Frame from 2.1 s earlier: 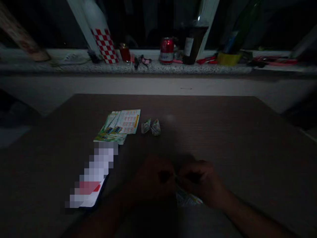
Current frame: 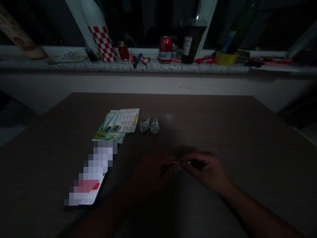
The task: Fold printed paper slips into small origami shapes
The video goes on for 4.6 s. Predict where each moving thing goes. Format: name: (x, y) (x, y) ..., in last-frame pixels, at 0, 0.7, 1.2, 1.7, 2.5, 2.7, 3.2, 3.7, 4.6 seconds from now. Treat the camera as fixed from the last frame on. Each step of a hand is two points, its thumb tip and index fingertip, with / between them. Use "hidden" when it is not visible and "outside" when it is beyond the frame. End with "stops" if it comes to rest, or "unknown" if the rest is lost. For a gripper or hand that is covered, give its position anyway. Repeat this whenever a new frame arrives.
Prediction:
folded printed paper slip: (178, 165) (174, 177) (171, 179) (171, 184) (177, 185) (178, 190) (178, 184) (179, 188) (179, 152)
left hand: (176, 166)/(177, 164) (177, 167)/(177, 171) (179, 166)/(176, 169) (180, 171)/(176, 176) (181, 174)/(178, 180) (183, 175)/(179, 183) (180, 171)/(178, 177) (183, 173)/(180, 181) (170, 153)/(172, 154)
right hand: (182, 163)/(181, 165) (180, 165)/(182, 163) (183, 166)/(180, 170) (180, 173)/(179, 177) (185, 174)/(187, 178) (186, 173)/(188, 181) (184, 173)/(186, 174) (185, 172)/(187, 176) (191, 154)/(190, 152)

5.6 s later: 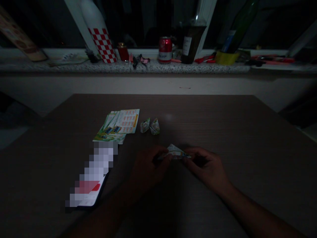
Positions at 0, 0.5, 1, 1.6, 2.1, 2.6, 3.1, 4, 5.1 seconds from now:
folded printed paper slip: (174, 152) (178, 156) (181, 163) (182, 171) (187, 176) (192, 177) (192, 170) (181, 156) (179, 164)
left hand: (170, 156)/(169, 153) (176, 164)/(175, 159) (172, 157)/(173, 162) (176, 160)/(178, 159) (181, 165)/(181, 165) (183, 169)/(183, 170) (181, 165)/(177, 171) (172, 165)/(182, 157) (177, 164)/(176, 152)
right hand: (184, 158)/(183, 154) (185, 161)/(185, 157) (184, 164)/(180, 158) (183, 169)/(180, 161) (184, 170)/(181, 162) (181, 172)/(180, 162) (181, 170)/(182, 157) (185, 168)/(182, 168) (184, 164)/(183, 160)

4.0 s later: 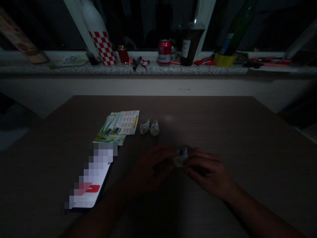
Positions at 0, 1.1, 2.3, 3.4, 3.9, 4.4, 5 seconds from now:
folded printed paper slip: (181, 157) (178, 165) (180, 170) (182, 163) (181, 160) (180, 160) (179, 167)
left hand: (172, 166)/(182, 158) (177, 165)/(175, 153) (175, 163)/(176, 166) (174, 161)/(173, 166) (172, 161)/(175, 154) (176, 163)/(175, 151) (177, 166)/(176, 168)
right hand: (185, 169)/(182, 169) (184, 165)/(183, 160) (182, 166)/(181, 169) (182, 165)/(181, 169) (191, 161)/(183, 154) (182, 163)/(179, 155) (181, 168)/(177, 165)

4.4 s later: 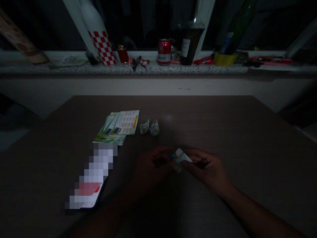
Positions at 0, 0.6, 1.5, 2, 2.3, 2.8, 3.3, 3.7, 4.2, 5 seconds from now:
folded printed paper slip: (180, 159) (179, 167) (178, 171) (178, 160) (175, 160) (176, 168) (180, 172) (180, 173) (179, 165) (177, 160)
left hand: (176, 163)/(175, 151) (177, 166)/(176, 168) (177, 170)/(175, 171) (174, 161)/(172, 162) (178, 166)/(171, 165) (178, 167)/(175, 168) (177, 164)/(179, 166) (177, 163)/(177, 169) (175, 163)/(175, 166) (176, 165)/(175, 167)
right hand: (182, 163)/(179, 154) (181, 167)/(177, 165) (179, 168)/(174, 159) (180, 165)/(180, 165) (179, 163)/(180, 167) (179, 169)/(182, 173) (181, 164)/(180, 164) (181, 163)/(179, 163) (180, 162)/(180, 163) (179, 167)/(182, 167)

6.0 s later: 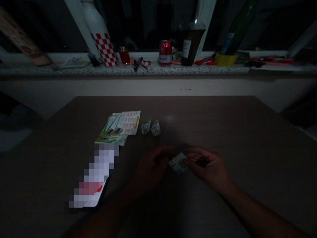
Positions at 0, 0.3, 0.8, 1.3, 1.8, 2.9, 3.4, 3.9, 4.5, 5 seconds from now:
folded printed paper slip: (178, 163) (178, 168) (178, 170) (179, 166) (180, 159) (178, 162) (181, 160) (182, 164) stops
left hand: (169, 158)/(176, 152) (179, 165)/(181, 164) (178, 163)/(179, 162) (177, 163)/(176, 167) (180, 166)/(178, 164) (170, 163)/(176, 159) (177, 169)/(176, 159) (178, 169)/(179, 164) (179, 166)/(184, 167) (175, 161)/(177, 167)
right hand: (183, 162)/(183, 155) (180, 165)/(178, 162) (181, 166)/(180, 167) (180, 166)/(179, 167) (179, 167)/(182, 168) (187, 161)/(182, 160) (188, 166)/(184, 156) (187, 172)/(185, 162) (188, 167)/(185, 165) (189, 160)/(188, 165)

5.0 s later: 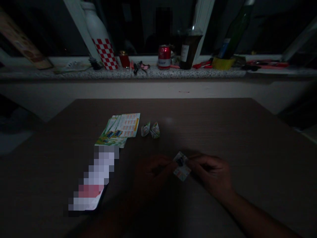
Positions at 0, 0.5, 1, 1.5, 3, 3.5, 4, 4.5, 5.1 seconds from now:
folded printed paper slip: (182, 167) (183, 168) (181, 168) (183, 167) (180, 172) (184, 172) (179, 157) (180, 159) (178, 170)
left hand: (174, 163)/(177, 168) (176, 164)/(176, 172) (172, 161)/(161, 170) (176, 166)/(168, 171) (180, 166)/(178, 165) (176, 173)/(178, 172) (174, 166)/(174, 164) (175, 161)/(170, 166) (178, 163)/(178, 167)
right hand: (188, 162)/(187, 167) (186, 162)/(190, 169) (184, 165)/(192, 157) (183, 165)/(194, 165) (185, 165)/(182, 162) (185, 160)/(183, 158) (187, 162)/(187, 163) (186, 160)/(191, 167) (183, 164)/(192, 166)

